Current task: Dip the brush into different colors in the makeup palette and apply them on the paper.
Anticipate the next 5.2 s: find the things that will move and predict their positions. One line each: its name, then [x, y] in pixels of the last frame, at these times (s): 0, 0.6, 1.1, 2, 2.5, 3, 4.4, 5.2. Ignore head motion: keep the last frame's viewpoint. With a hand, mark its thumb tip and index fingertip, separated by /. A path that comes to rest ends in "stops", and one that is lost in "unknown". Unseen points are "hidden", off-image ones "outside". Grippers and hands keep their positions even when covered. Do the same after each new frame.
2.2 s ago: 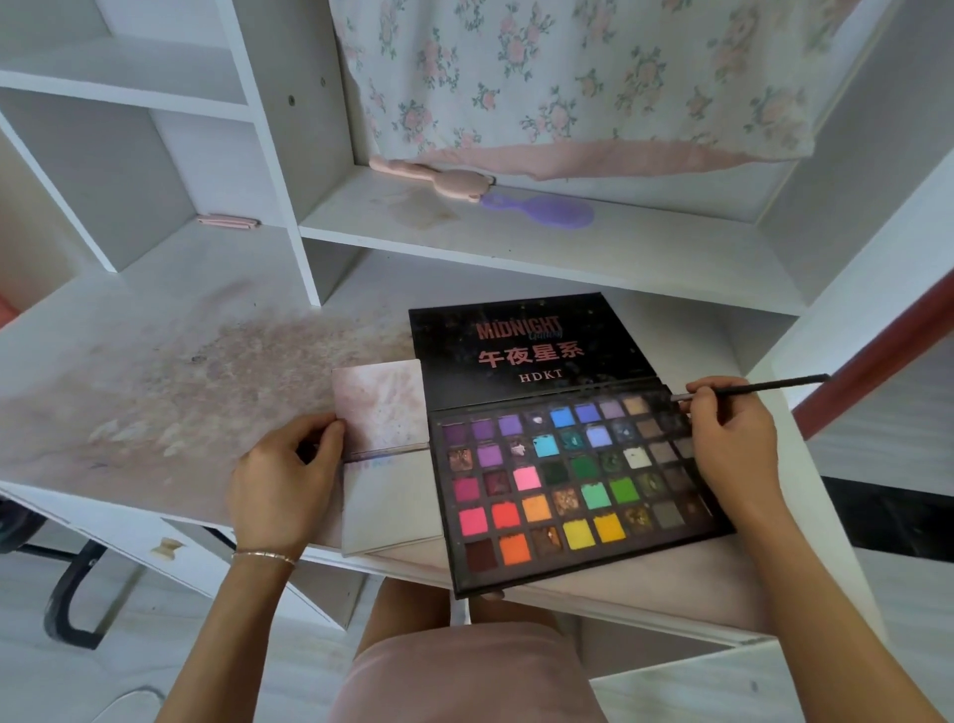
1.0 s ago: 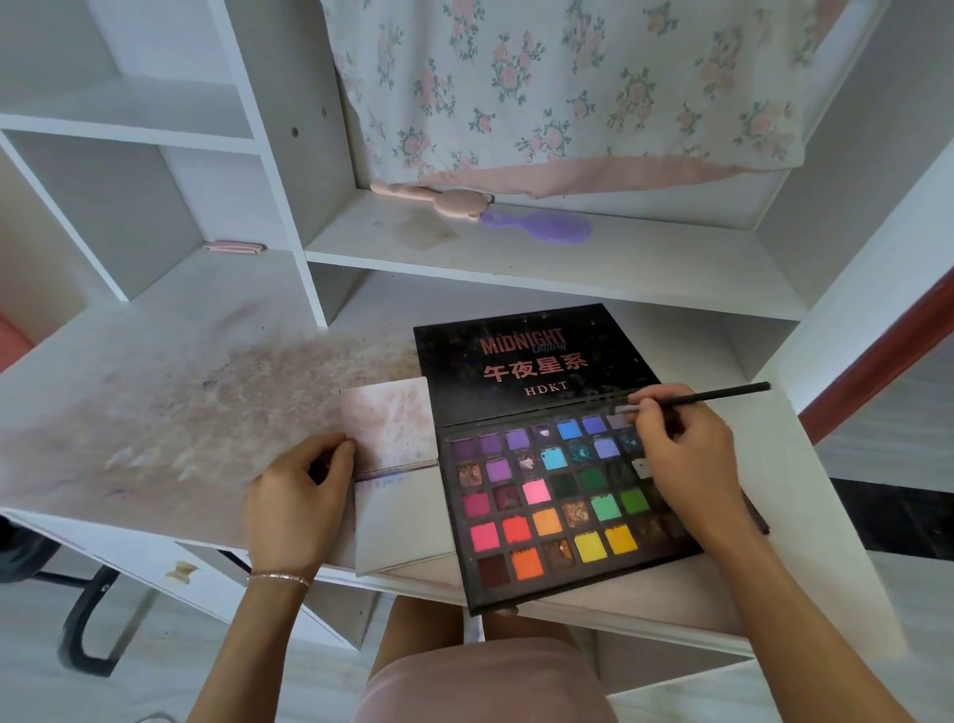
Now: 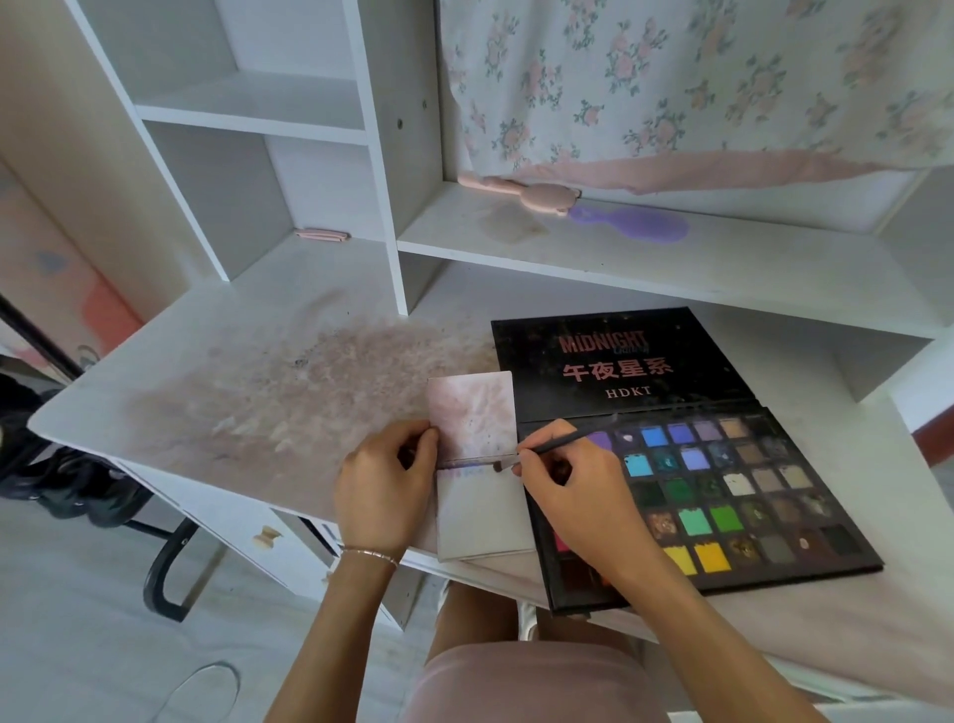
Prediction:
black makeup brush: [559, 441] [559, 441] [581, 436] [620, 442] [613, 444] [614, 443] [498, 459] [499, 463]
right hand: [519, 449]/[519, 457] [519, 449]/[519, 456] [539, 441]/[533, 444] [570, 451]/[565, 461] [564, 455]/[561, 470] [566, 455]/[563, 470] [466, 466]/[466, 472] [466, 472]/[464, 477]

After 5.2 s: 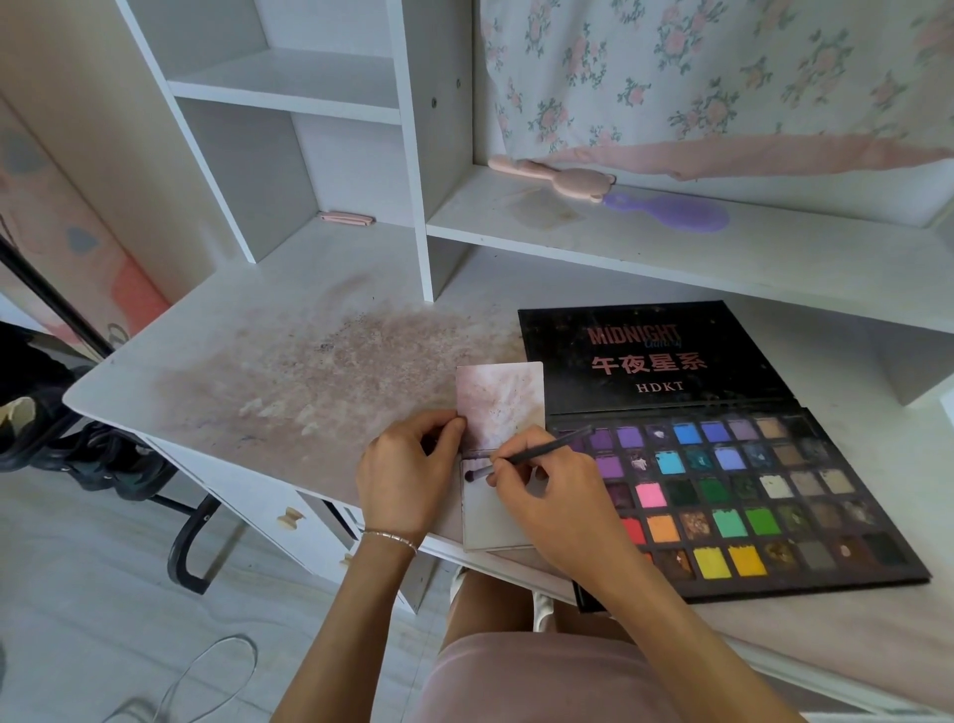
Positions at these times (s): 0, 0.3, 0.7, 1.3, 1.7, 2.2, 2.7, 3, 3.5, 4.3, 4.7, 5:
black makeup brush: [528, 455] [528, 454] [526, 454] [526, 456] [641, 431] [700, 424] [675, 433] [674, 434] [688, 432] [539, 450] stops
right hand: [493, 463]/[492, 468] [492, 464]/[491, 466] [492, 462]/[491, 465] [492, 464]/[489, 468] [588, 428]/[566, 424] [648, 426]/[638, 446] [624, 442]/[623, 461] [624, 442]/[624, 463] [630, 438]/[627, 453] [501, 454]/[503, 460] stops

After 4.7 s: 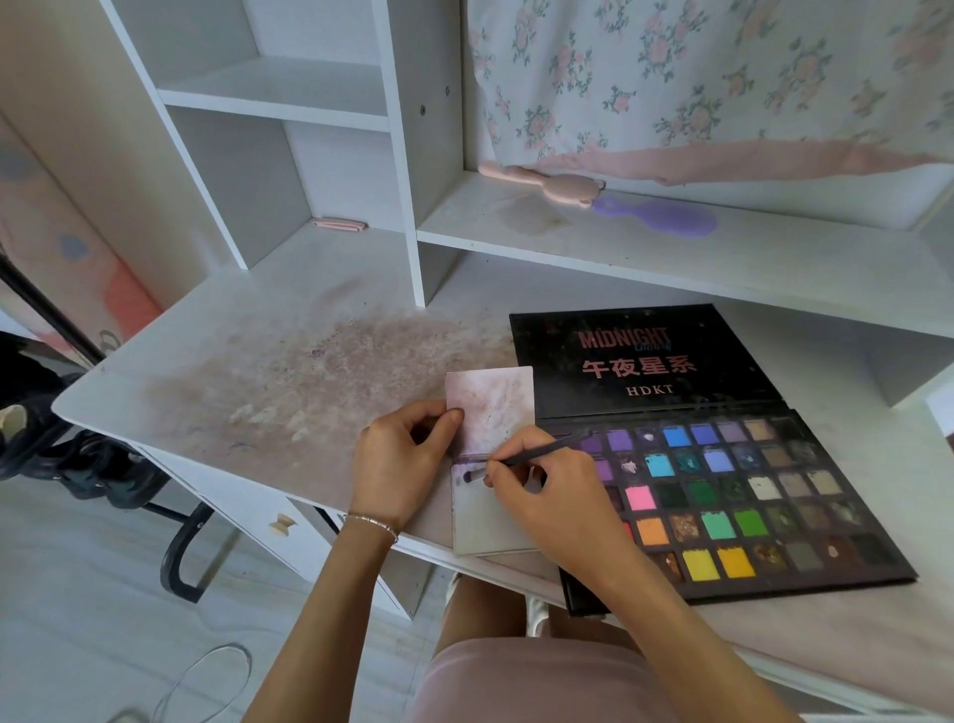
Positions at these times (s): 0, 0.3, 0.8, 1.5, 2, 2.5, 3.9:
black makeup brush: [528, 455] [526, 455] [526, 458] [526, 455] [539, 448] [688, 439] [711, 448]
right hand: [490, 462]/[487, 467] [491, 462]/[488, 465] [489, 466]/[489, 470] [489, 461]/[487, 467] [496, 456]/[494, 459] [624, 433]/[608, 426] [646, 454]/[640, 459]

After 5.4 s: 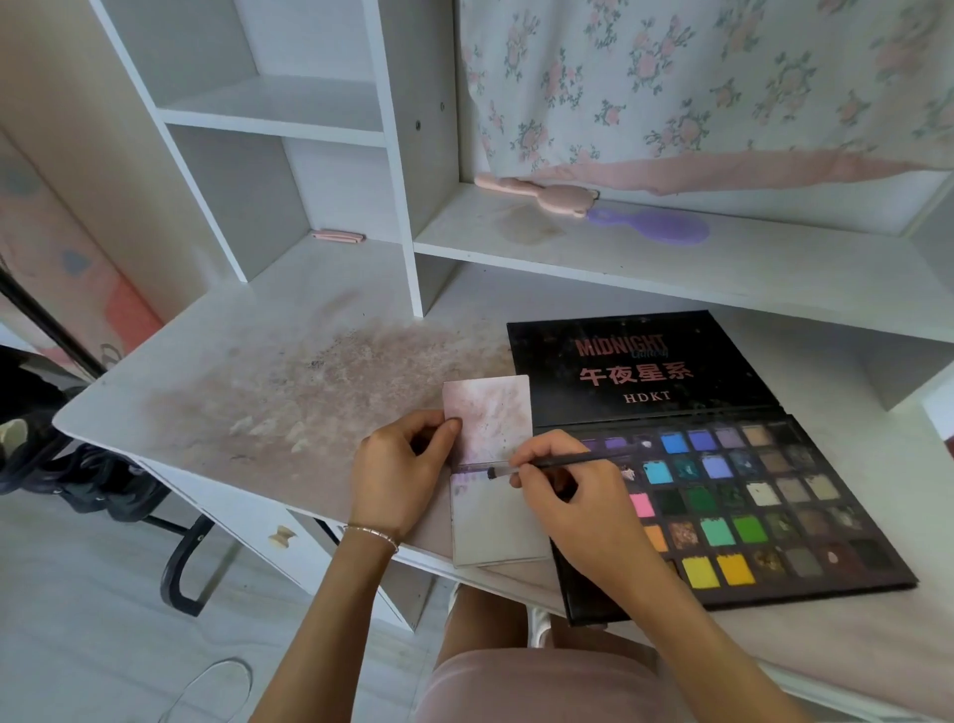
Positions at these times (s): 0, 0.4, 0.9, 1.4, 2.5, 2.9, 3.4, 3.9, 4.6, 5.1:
black makeup brush: [563, 459] [540, 461] [534, 465] [534, 462] [533, 465] [562, 450] [742, 450] [739, 445] stops
right hand: [518, 463]/[509, 467] [498, 468]/[493, 473] [494, 472]/[489, 478] [494, 468]/[488, 473] [496, 471]/[491, 478] [519, 454]/[508, 457] [674, 441]/[660, 436] [686, 449]/[675, 456] stops

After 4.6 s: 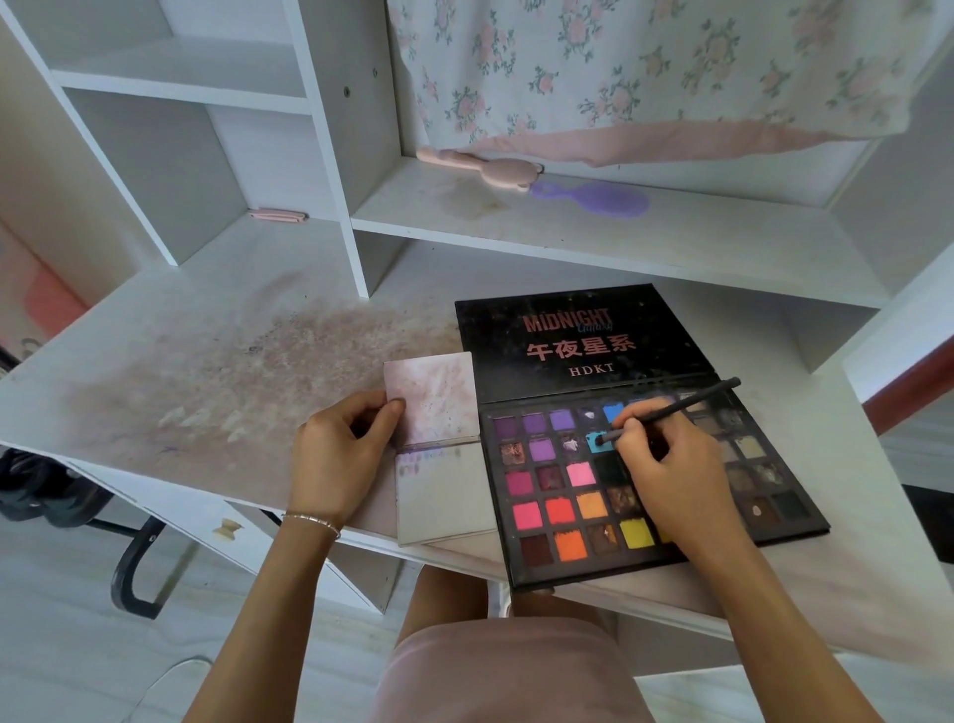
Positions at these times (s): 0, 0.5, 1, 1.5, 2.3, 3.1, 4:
black makeup brush: [668, 410] [668, 412] [525, 434] [483, 429] stops
right hand: [619, 418]/[612, 429] [622, 419]/[612, 431] [498, 435]/[498, 440] [447, 440]/[443, 444] [442, 440]/[440, 444] stops

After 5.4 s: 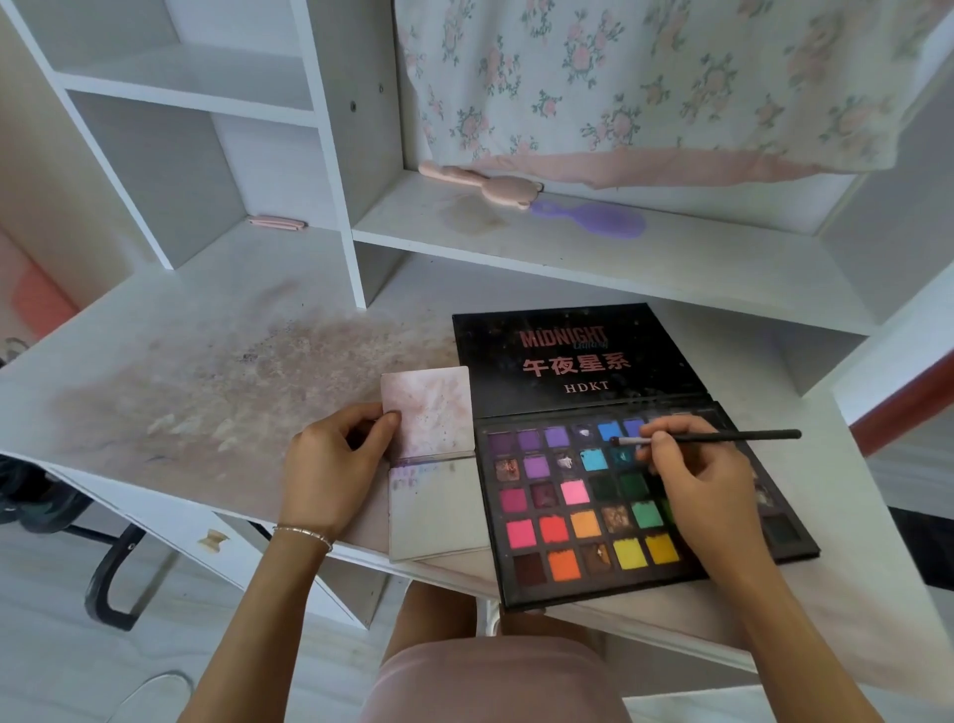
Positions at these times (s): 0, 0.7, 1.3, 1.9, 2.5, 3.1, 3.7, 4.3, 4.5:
black makeup brush: [707, 437] [693, 431] [698, 432] [489, 441] stops
right hand: [650, 432]/[640, 432] [639, 430]/[632, 443] [642, 431]/[636, 441] [449, 446]/[448, 459] [443, 447]/[442, 458] stops

